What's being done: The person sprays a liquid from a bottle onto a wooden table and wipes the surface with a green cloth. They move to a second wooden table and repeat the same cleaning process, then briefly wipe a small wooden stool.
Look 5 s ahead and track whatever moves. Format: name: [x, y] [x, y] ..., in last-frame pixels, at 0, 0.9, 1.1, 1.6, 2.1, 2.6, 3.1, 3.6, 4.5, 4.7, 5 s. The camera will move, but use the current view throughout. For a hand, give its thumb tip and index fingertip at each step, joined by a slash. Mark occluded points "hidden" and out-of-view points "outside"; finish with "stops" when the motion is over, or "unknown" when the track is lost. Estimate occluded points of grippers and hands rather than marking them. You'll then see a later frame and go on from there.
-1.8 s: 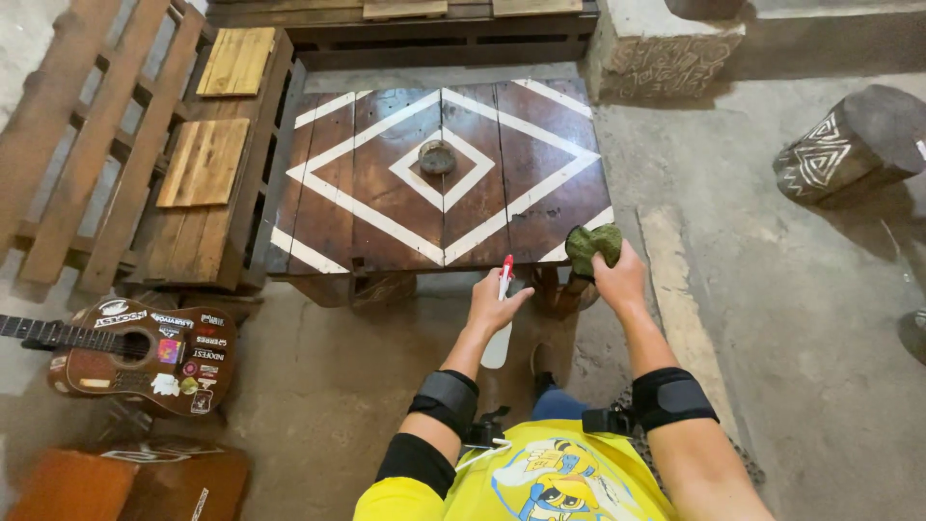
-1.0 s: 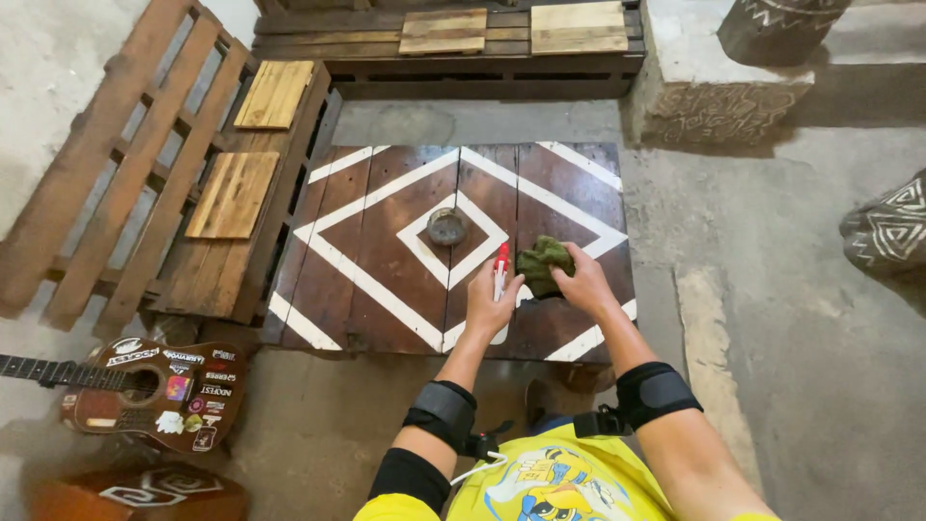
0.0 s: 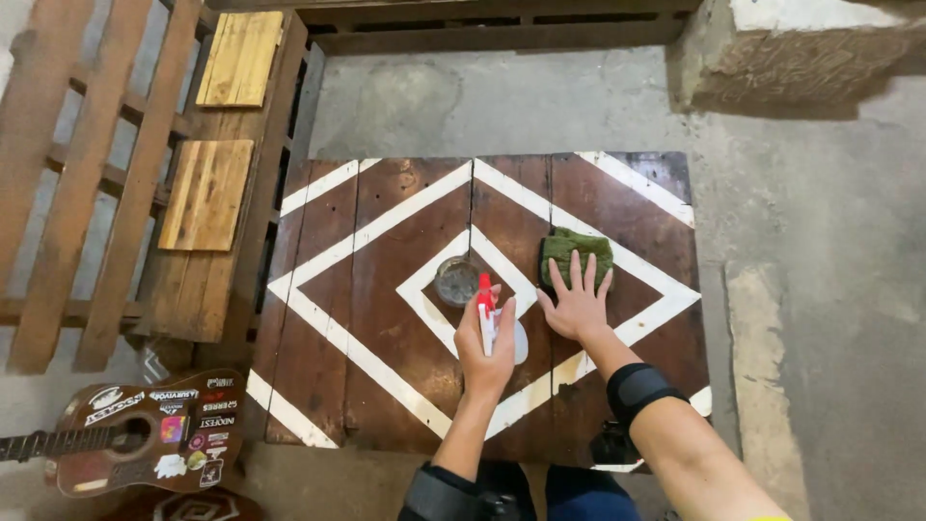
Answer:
white spray bottle with red nozzle: [493, 321] [506, 266] [537, 259] [587, 252] [576, 269] [501, 290] [442, 310] [477, 315] [575, 303] [556, 309] [506, 326]
green cleaning cloth: [576, 259] [563, 234] [582, 239] [625, 209] [667, 233] [580, 227] [503, 239] [523, 256] [654, 248] [660, 257] [642, 258]
left hand: [510, 303]/[497, 286] [524, 250]/[515, 236] [554, 243]/[542, 231] [606, 237]/[594, 225] [593, 254]/[579, 239] [514, 274]/[506, 261] [456, 294]/[447, 281] [492, 298]/[482, 285] [595, 286]/[584, 273] [575, 292]/[567, 281] [523, 309]/[515, 295]
right hand: [538, 294]/[553, 259] [545, 260]/[550, 225] [566, 267]/[570, 232] [604, 231]/[614, 197] [638, 255]/[658, 224] [553, 252]/[564, 219] [492, 269]/[487, 236] [518, 289]/[512, 254] [629, 271]/[646, 240] [631, 278]/[655, 253] [604, 269]/[628, 237]

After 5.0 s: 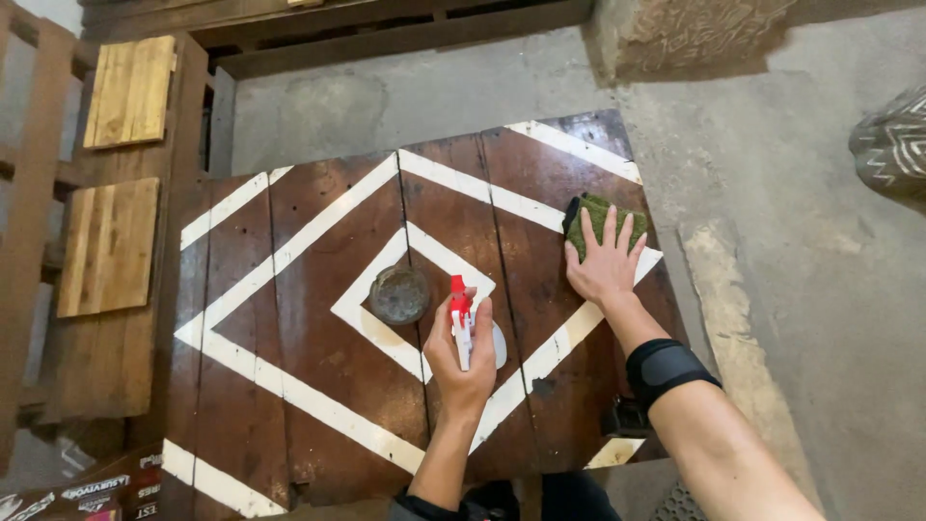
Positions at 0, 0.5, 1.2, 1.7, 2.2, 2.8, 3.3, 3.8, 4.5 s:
white spray bottle with red nozzle: [467, 327] [417, 386] [526, 355] [575, 353] [504, 375] [409, 428] [433, 434] [491, 436] [451, 472]
green cleaning cloth: [605, 227] [490, 291] [548, 272] [630, 265] [588, 281] [484, 325] [495, 342] [603, 305] [608, 341]
left hand: [484, 304]/[472, 289] [433, 363]/[425, 346] [543, 332]/[527, 314] [595, 330]/[580, 313] [522, 353]/[511, 336] [426, 409]/[418, 389] [454, 417]/[443, 400] [510, 413]/[498, 392] [467, 450]/[460, 428]
right hand: [568, 246]/[587, 208] [466, 323]/[466, 282] [542, 307]/[533, 264] [608, 291]/[621, 250] [557, 310]/[571, 268] [465, 359]/[464, 317] [491, 379]/[484, 336] [589, 334]/[595, 292] [569, 361]/[594, 324]

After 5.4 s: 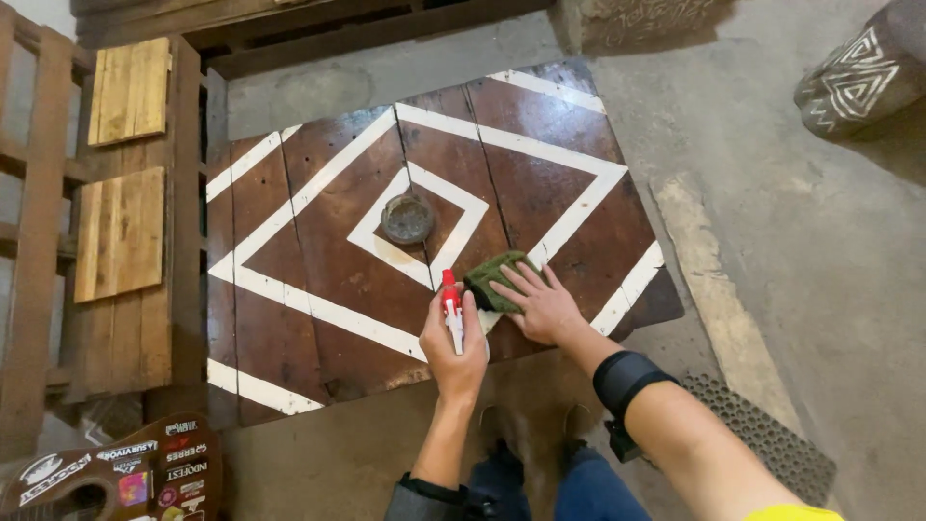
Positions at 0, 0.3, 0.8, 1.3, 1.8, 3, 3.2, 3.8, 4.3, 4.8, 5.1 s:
white spray bottle with red nozzle: [456, 316] [497, 312] [541, 294] [483, 337] [402, 395] [511, 375] [530, 366] [524, 332] [619, 250] [700, 183] [700, 171]
green cleaning cloth: [501, 281] [533, 242] [589, 221] [605, 253] [491, 292] [579, 307] [605, 299] [630, 262] [685, 201] [784, 122] [759, 110]
left hand: [466, 296]/[457, 283] [509, 292]/[500, 280] [552, 273]/[540, 262] [496, 318]/[486, 303] [412, 376]/[405, 363] [518, 343]/[510, 333] [539, 335]/[530, 323] [539, 313]/[529, 299] [638, 235]/[627, 222] [708, 154]/[696, 149] [706, 140]/[692, 135]
right hand: [510, 316]/[492, 281] [540, 277]/[526, 242] [580, 252]/[579, 215] [576, 281]/[591, 244] [470, 324]/[472, 285] [595, 348]/[574, 309] [613, 339]/[593, 298] [639, 274]/[630, 256] [695, 191]/[694, 190] [789, 131]/[780, 104] [772, 112]/[756, 93]

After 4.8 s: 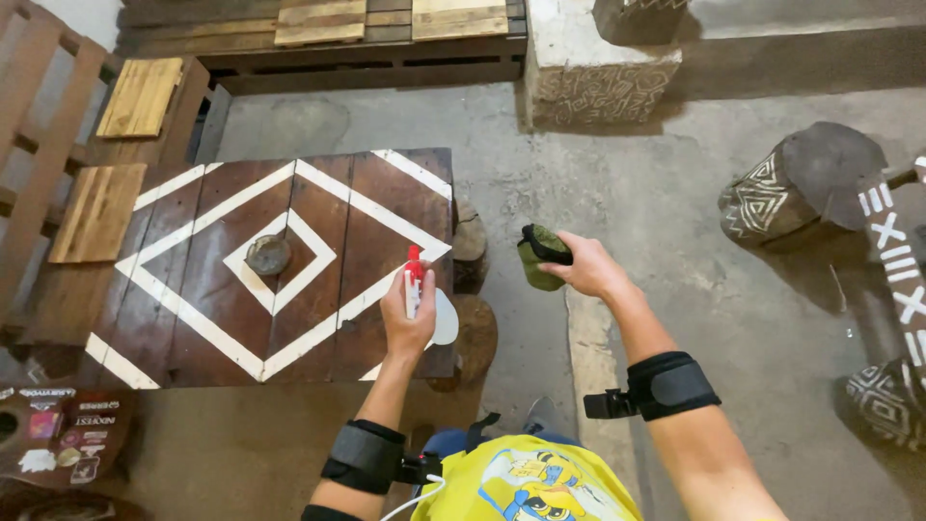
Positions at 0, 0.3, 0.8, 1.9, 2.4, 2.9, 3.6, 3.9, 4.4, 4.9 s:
white spray bottle with red nozzle: [421, 295] [425, 285] [385, 253] [426, 189] [431, 196] [441, 212] [475, 219] [496, 220] [483, 188] [428, 198]
green cleaning cloth: [543, 256] [533, 241] [479, 188] [460, 121] [457, 116] [452, 129] [469, 123] [491, 116] [479, 125] [425, 170]
left hand: [429, 273]/[426, 266] [431, 262]/[428, 255] [387, 230]/[383, 227] [414, 165]/[405, 177] [417, 167]/[404, 185] [435, 182]/[424, 201] [475, 190]/[462, 207] [491, 191]/[476, 206] [477, 168]/[459, 176] [419, 180]/[404, 188]
right hand: [540, 266]/[546, 241] [541, 245]/[535, 226] [495, 188]/[488, 176] [472, 113]/[460, 109] [465, 109]/[455, 106] [463, 119]/[452, 116] [478, 115]/[470, 112] [498, 108]/[491, 105] [485, 117]/[472, 113] [428, 159]/[406, 157]

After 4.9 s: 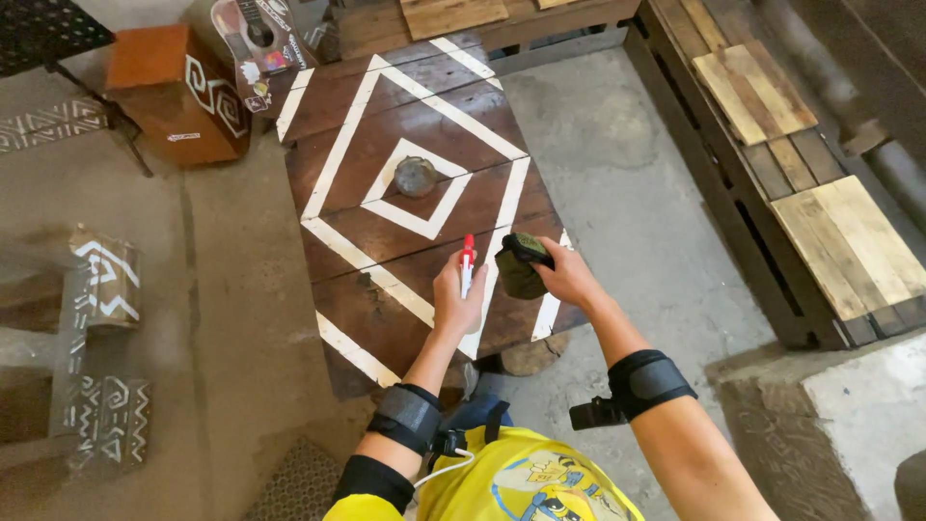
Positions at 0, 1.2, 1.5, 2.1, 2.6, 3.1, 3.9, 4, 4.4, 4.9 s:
white spray bottle with red nozzle: [467, 282] [454, 175] [446, 174] [442, 165] [441, 155] [441, 154] [436, 162] [433, 161] [417, 187] [427, 185]
green cleaning cloth: [522, 265] [500, 190] [500, 177] [477, 169] [470, 151] [477, 151] [500, 163] [488, 168] [466, 183] [492, 174]
left hand: [484, 266]/[473, 253] [468, 165]/[459, 157] [461, 163]/[451, 157] [450, 156]/[445, 148] [449, 146]/[444, 141] [450, 145]/[445, 139] [444, 151]/[440, 145] [441, 150]/[437, 144] [427, 174]/[420, 168] [438, 174]/[429, 169]
right hand: [536, 264]/[530, 239] [481, 215]/[489, 186] [478, 201]/[485, 170] [469, 195]/[459, 170] [457, 177]/[452, 149] [470, 174]/[465, 149] [487, 187]/[487, 162] [477, 193]/[474, 167] [454, 213]/[449, 184] [484, 197]/[480, 170]

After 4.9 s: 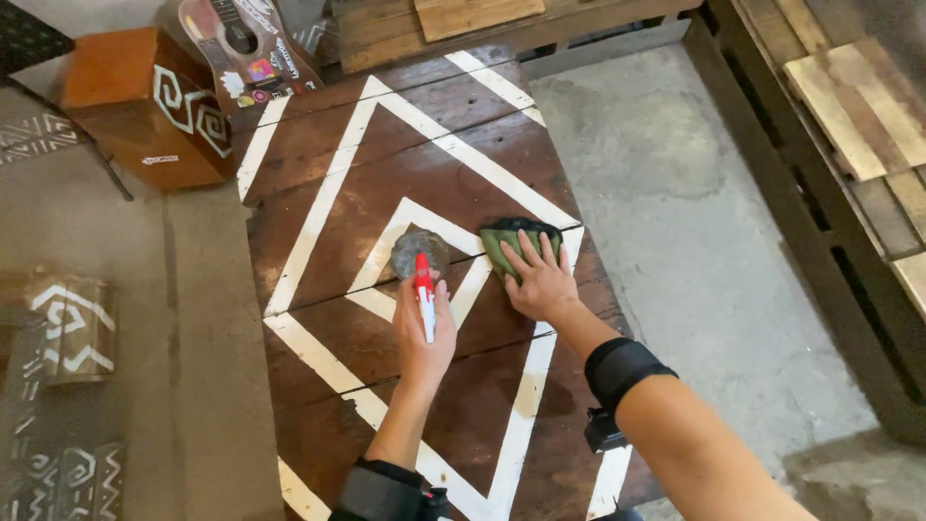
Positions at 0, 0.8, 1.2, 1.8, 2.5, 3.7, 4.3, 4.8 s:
white spray bottle with red nozzle: [427, 300] [478, 283] [405, 318] [408, 337] [480, 327] [389, 420] [445, 419] [525, 390]
green cleaning cloth: [519, 247] [570, 249] [514, 275] [464, 311] [575, 277] [476, 339] [488, 353] [563, 310]
left hand: [443, 285]/[431, 273] [494, 270]/[483, 258] [420, 302]/[411, 292] [423, 321]/[408, 306] [498, 311]/[484, 300] [408, 404]/[394, 387] [463, 405]/[451, 387] [543, 377]/[535, 359]
right hand: [507, 279]/[504, 241] [532, 283]/[550, 242] [476, 312]/[493, 266] [449, 353]/[440, 314] [551, 309]/[557, 271] [457, 382]/[449, 341] [479, 399]/[464, 355] [545, 348]/[547, 304]

